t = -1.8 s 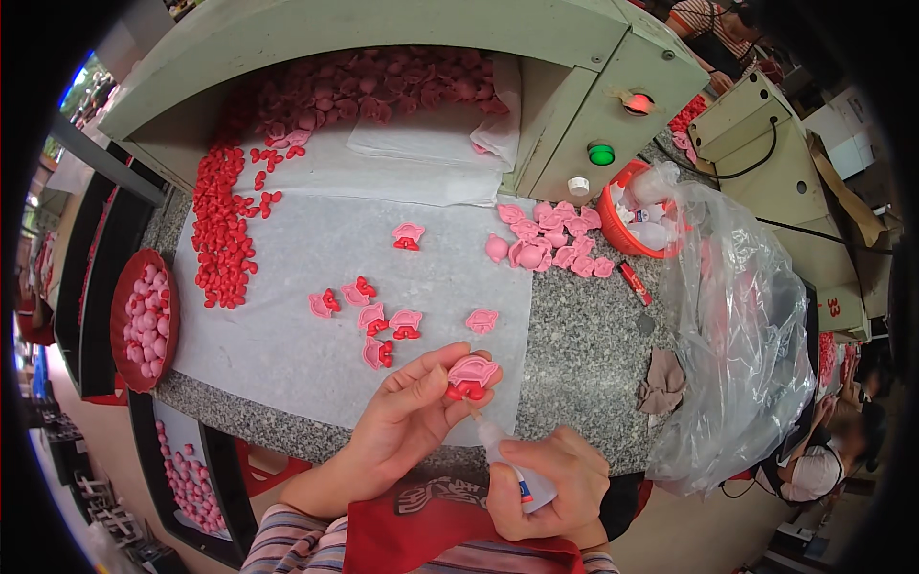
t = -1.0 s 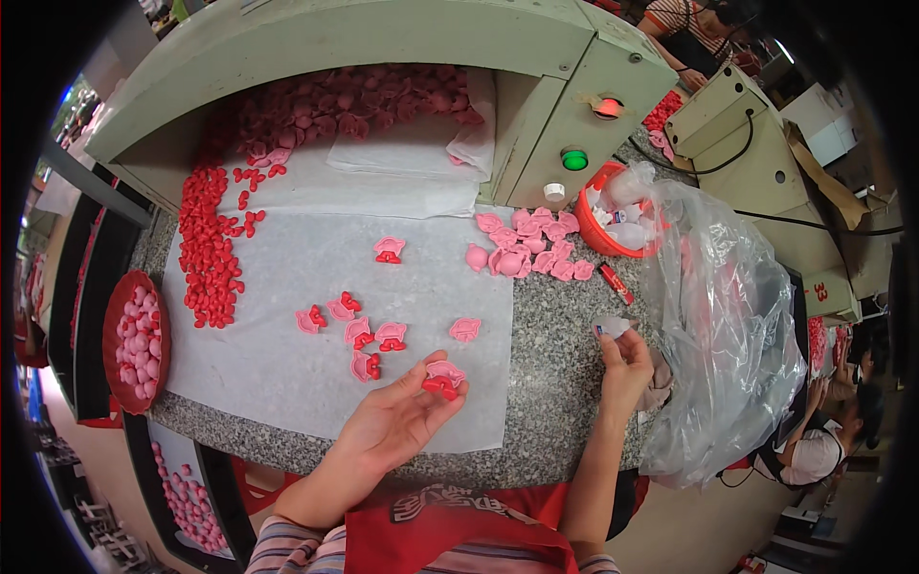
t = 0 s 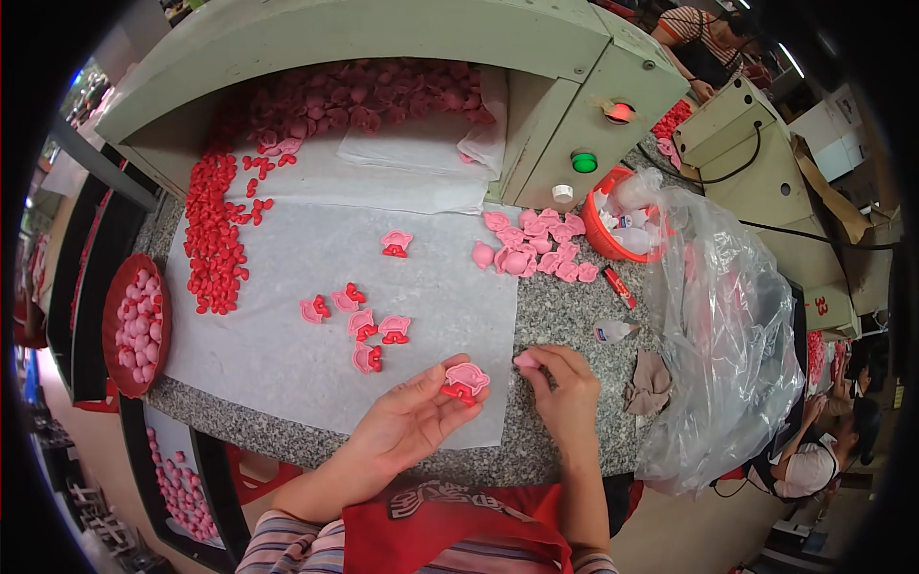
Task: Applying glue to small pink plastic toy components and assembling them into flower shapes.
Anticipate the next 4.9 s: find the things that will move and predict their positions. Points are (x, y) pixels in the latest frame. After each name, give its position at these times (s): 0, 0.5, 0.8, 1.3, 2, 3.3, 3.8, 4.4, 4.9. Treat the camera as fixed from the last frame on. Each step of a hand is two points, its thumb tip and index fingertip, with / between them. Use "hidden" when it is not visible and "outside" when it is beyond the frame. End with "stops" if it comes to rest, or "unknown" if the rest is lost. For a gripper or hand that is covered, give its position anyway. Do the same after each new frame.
pink toy half with red feet: (464, 382) (479, 397) (480, 398) (487, 402) (449, 374) hidden hidden hidden (440, 371)
pink plastic half shell: (526, 360) (492, 407) (493, 406) (508, 406) (528, 367) (522, 369) (523, 375) (519, 376) (526, 349)
left hand: (434, 366)/(465, 361) (454, 393)/(478, 368) (460, 403)/(480, 374) (466, 408)/(486, 379) (419, 363)/(444, 347) unknown
right hand: (528, 374)/(531, 353) (487, 423)/(507, 396) (487, 424)/(509, 401) (502, 423)/(521, 396) (544, 381)/(554, 354) (515, 386)/(527, 353) (513, 395)/(527, 352) (509, 402)/(524, 355) (515, 367)/(534, 340)

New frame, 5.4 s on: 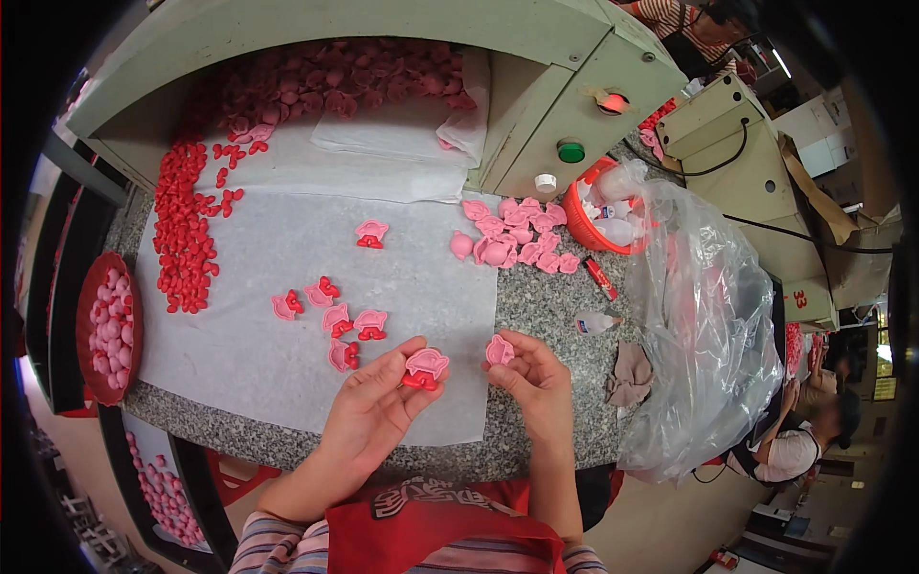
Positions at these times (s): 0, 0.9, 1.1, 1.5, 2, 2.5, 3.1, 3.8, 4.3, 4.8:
pink toy half with red feet: (406, 362) (381, 353) (403, 352) (397, 355) (442, 375) (458, 393) (460, 396) (467, 397) (469, 408) (470, 414)
pink plastic half shell: (498, 352) (380, 120) stops
pink plastic half shell: (461, 245) (461, 245) (461, 245) (480, 314) (492, 371) (469, 402) (471, 403) (474, 407) (477, 414) (477, 419)
right hand: (495, 367)/(501, 334) (482, 218)/(485, 206) (502, 257)/(504, 244) (472, 316)/(482, 298) (492, 384)/(503, 355) (466, 421)/(481, 394) (466, 419)/(482, 399) (466, 419)/(481, 411) (473, 423)/(480, 425) (473, 422)/(483, 430)

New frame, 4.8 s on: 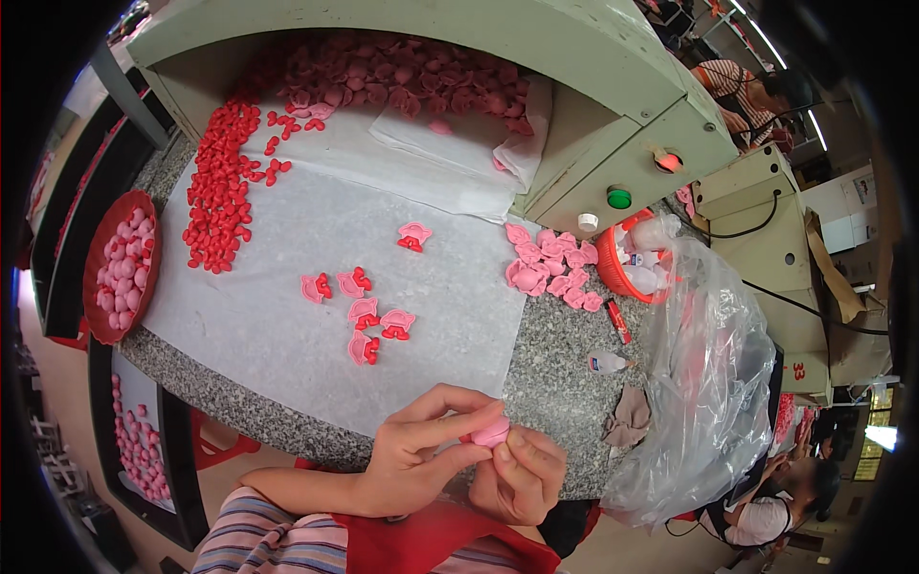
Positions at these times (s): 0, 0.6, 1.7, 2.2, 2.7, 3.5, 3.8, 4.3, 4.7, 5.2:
pink toy half with red feet: (485, 428) (481, 431) (456, 424) (462, 424) (459, 413) (465, 402) (456, 406) (468, 395) (461, 396) (455, 398)
pink plastic half shell: (492, 433) (485, 439) (462, 430) (468, 428) (462, 419) (468, 408) (458, 410) (457, 392) (450, 392) (445, 396)
left hand: (480, 452)/(501, 409) (475, 457)/(495, 417) (448, 442)/(469, 404) (455, 443)/(469, 408) (439, 427)/(444, 409) (436, 403)/(449, 384) (451, 422)/(471, 375) (439, 391)/(470, 365) (440, 402)/(470, 369) (428, 387)/(465, 369)
right hand: (484, 436)/(495, 445) (476, 443)/(489, 450) (460, 448)/(484, 435) (460, 448)/(484, 420) (456, 438)/(483, 417) (470, 425)/(488, 407) (473, 416)/(478, 401) (460, 414)/(493, 398) (457, 414)/(485, 404) (462, 414)/(482, 397)

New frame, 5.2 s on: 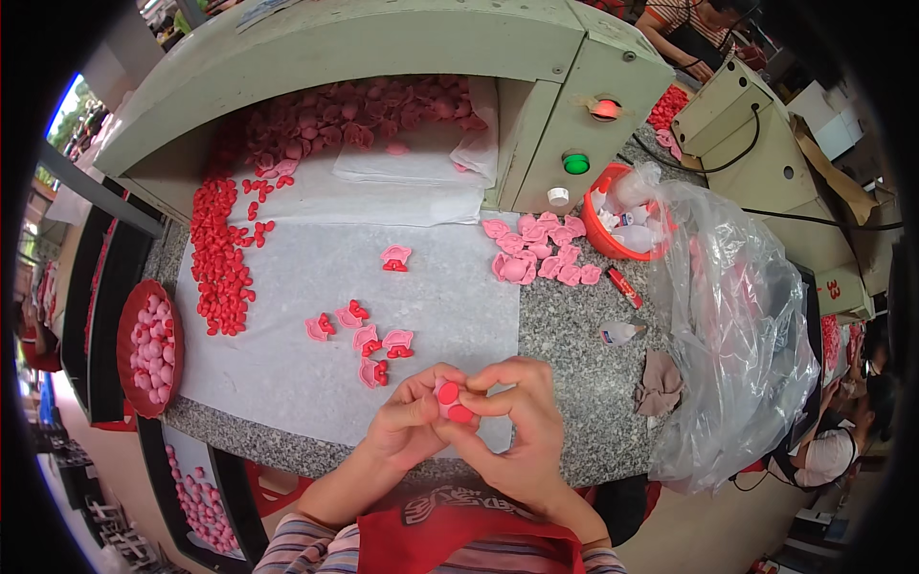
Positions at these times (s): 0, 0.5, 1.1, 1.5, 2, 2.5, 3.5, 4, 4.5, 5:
small white glue bottle: (617, 333) (617, 333) (617, 333) (617, 333) (617, 333) (617, 333) (617, 333) (582, 383) (529, 473) (528, 468)
pink toy half with red feet: (452, 400) (461, 410) (449, 372) (453, 401) (405, 363) (160, 312) hidden hidden hidden hidden
pink plastic half shell: (444, 400) (452, 406) (448, 382) (439, 400) (398, 366) (160, 314) hidden hidden hidden hidden
pink toy half with red feet: (320, 327) (320, 327) (320, 327) (320, 327) (320, 327) (320, 327) (490, 381) (480, 359) (487, 382) (488, 384)
left hand: (424, 395)/(459, 372) (433, 397)/(474, 380) (419, 371)/(456, 359) (453, 431)/(453, 379) (394, 369)/(385, 338) (173, 296)/(158, 293) (456, 376)/(499, 342) (447, 347)/(482, 333) (449, 364)/(494, 353) (452, 369)/(494, 356)
right hand: (465, 414)/(475, 395) (470, 414)/(453, 375) (468, 398)/(485, 375) (457, 415)/(473, 400) (434, 394)/(439, 376) (440, 398)/(438, 381) (616, 337)/(659, 332) (571, 394)/(589, 371) (514, 463)/(527, 444) (513, 454)/(525, 437)

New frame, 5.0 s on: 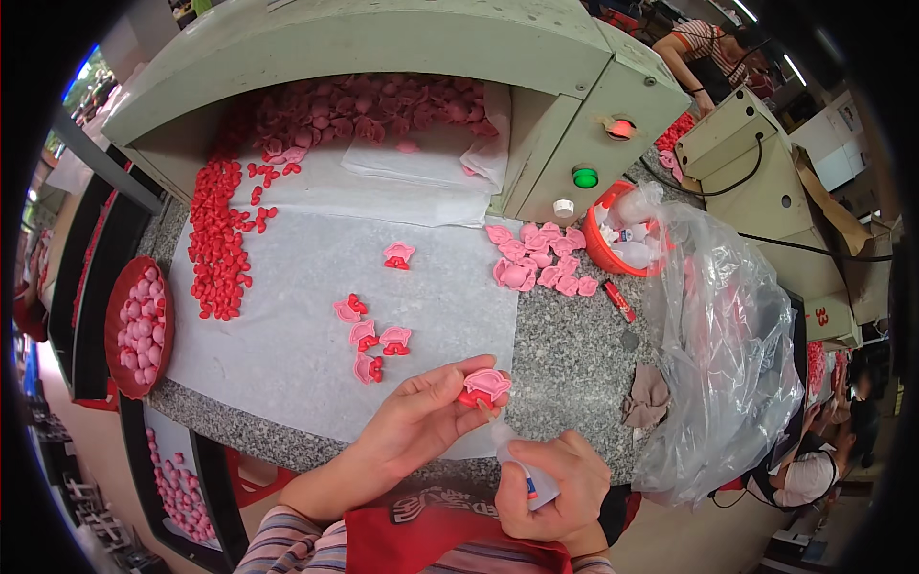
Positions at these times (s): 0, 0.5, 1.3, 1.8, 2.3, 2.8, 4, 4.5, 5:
small white glue bottle: (527, 472) (527, 472) (531, 470) (539, 466) (548, 461) (553, 461) (543, 459) (533, 459) (524, 463)
pink toy half with red feet: (485, 387) (487, 392) (488, 394) (481, 396) (474, 393) (466, 388) (461, 381) stops
left hand: (452, 370)/(492, 360) (456, 373)/(493, 365) (459, 374)/(496, 368) (453, 378)/(485, 366) (444, 375)/(481, 365) (437, 371)/(471, 358) (429, 363)/(465, 352) stops
right hand: (509, 458)/(524, 442) (508, 456)/(523, 441) (513, 456)/(527, 441) (520, 451)/(536, 438) (536, 451)/(543, 440) (539, 449)/(549, 436) (526, 450)/(542, 435) (519, 447)/(529, 437) (512, 452)/(521, 441)

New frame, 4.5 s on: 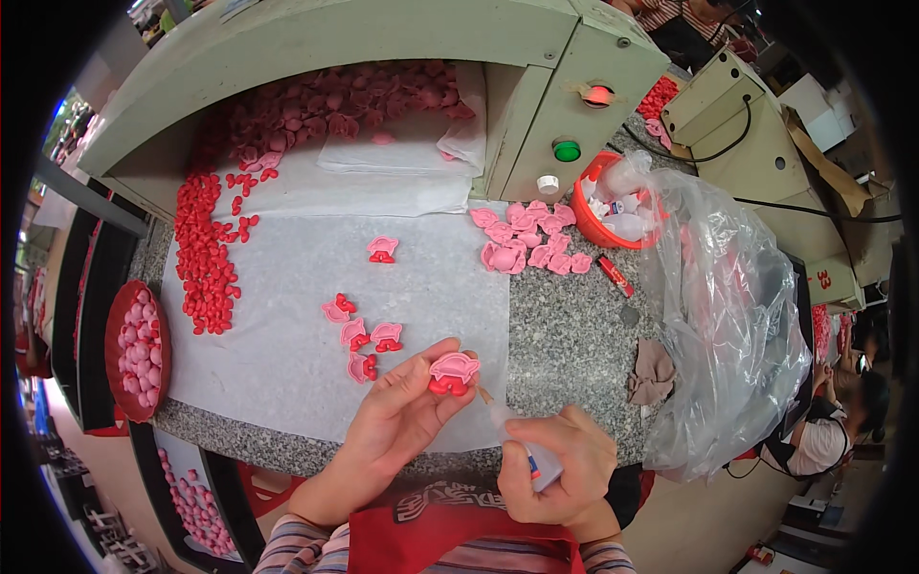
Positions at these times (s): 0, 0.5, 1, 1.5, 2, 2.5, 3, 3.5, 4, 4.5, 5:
small white glue bottle: (530, 452) (521, 457) (514, 470) (523, 470) (527, 466) (511, 472) (512, 470) (540, 462) (617, 326) stops
pink toy half with red feet: (452, 373) (452, 370) (452, 370) (451, 371) (453, 373) (458, 379) (460, 381) (456, 374) (450, 369) (438, 366) (473, 376)
pink plastic half shell: (560, 263) (560, 263) (560, 263) (560, 263) (560, 263) (560, 263) (560, 263) (560, 263) (560, 263) (544, 317) (534, 341)
right hand: (517, 439)/(526, 429) (510, 445)/(517, 433) (497, 456)/(502, 441) (504, 457)/(511, 441) (516, 454)/(521, 439) (492, 457)/(500, 437) (497, 458)/(501, 442) (514, 450)/(526, 425) (615, 342)/(630, 333) (551, 311)/(555, 297) (542, 351)/(549, 334)

